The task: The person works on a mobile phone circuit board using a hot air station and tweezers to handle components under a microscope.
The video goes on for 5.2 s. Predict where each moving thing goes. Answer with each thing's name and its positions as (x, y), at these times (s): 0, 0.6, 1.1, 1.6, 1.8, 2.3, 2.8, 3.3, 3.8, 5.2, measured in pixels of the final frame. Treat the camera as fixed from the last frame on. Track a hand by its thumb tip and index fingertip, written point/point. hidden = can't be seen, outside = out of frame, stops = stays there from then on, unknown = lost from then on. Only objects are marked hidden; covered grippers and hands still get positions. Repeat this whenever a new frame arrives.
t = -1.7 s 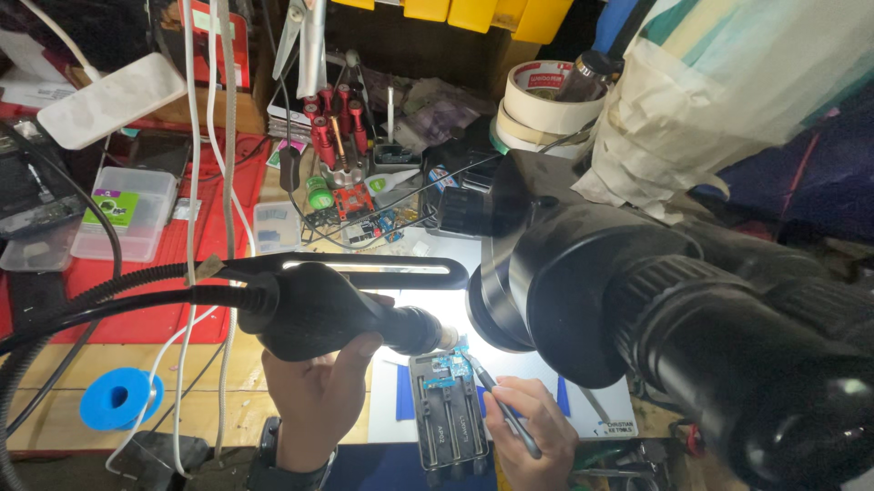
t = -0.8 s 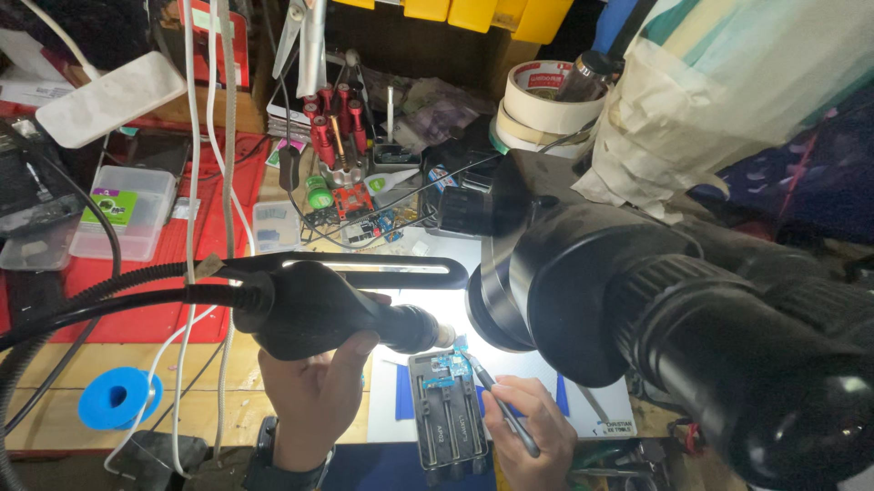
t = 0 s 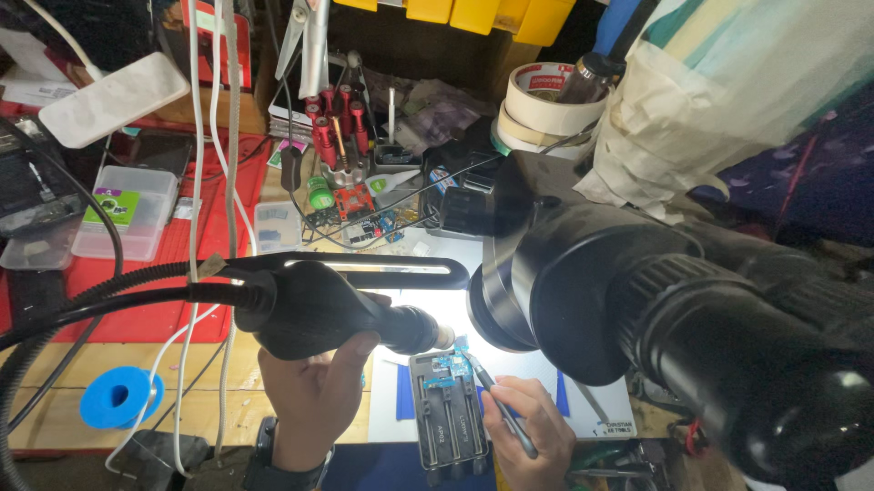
black hot air gun: (325, 312) (325, 312) (325, 314) (325, 313) (325, 314) (324, 313) (323, 314) (322, 314) (313, 317) (276, 327)
left hand: (381, 334)/(368, 315) (379, 335)/(368, 318) (379, 335)/(365, 314) (379, 335)/(364, 315) (380, 335)/(366, 316) (379, 335)/(363, 311) (378, 337)/(361, 310) (375, 335)/(363, 318) (367, 337)/(349, 313) (330, 345)/(303, 308)

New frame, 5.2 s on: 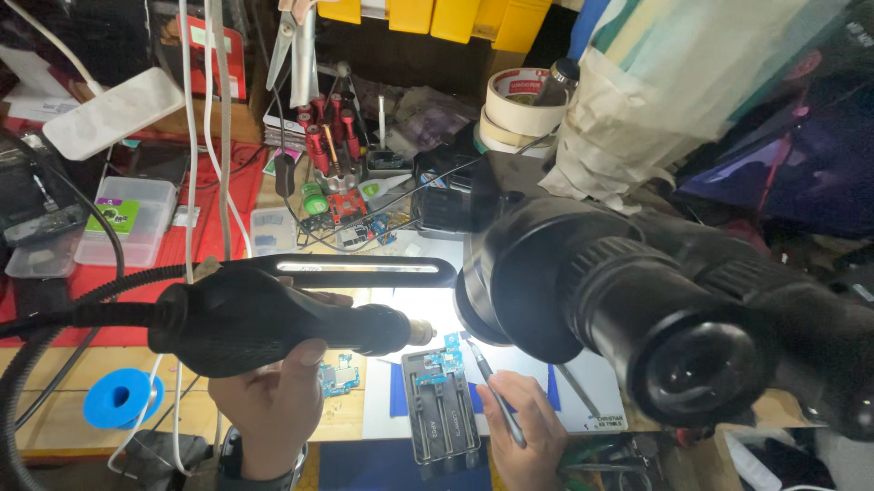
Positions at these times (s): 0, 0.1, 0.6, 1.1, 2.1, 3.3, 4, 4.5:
black hot air gun: (269, 323) (257, 328) (107, 410) (66, 437) (174, 371) hidden hidden hidden
metal tweezers: (496, 391) (502, 393) (516, 407) (523, 399) (537, 410) (523, 392) (540, 407) (570, 404)
left hand: (321, 339)/(295, 305) (312, 342)/(277, 301) (154, 454)/(140, 355) (118, 478)/(114, 377) (208, 389)/(209, 356) outside outside (581, 43)/(559, 33)
right hand: (479, 391)/(497, 381) (485, 391)/(503, 382) (501, 403)/(519, 393) (508, 400)/(524, 390) (519, 403)/(526, 394) (506, 384)/(513, 377) (526, 403)/(531, 396) (557, 399)/(563, 394)

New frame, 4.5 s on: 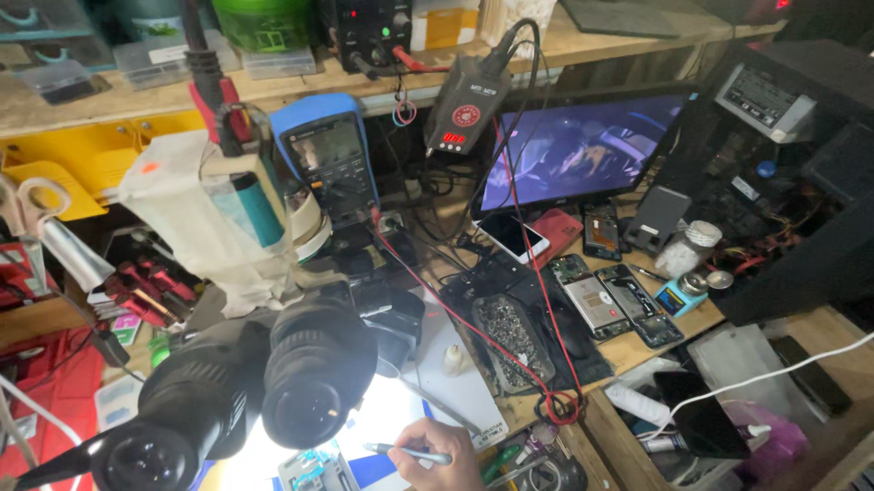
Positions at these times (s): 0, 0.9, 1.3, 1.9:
metal tweezers: (410, 453) (433, 453) (378, 478) (379, 485)
grey PCB holder with blue circuit board: (317, 475) (317, 475) outside outside
left hand: (282, 153)/(263, 149) outside outside outside
right hand: (395, 454)/(403, 446) (419, 454)/(421, 445) (364, 481)/(370, 472) (364, 487)/(368, 476)

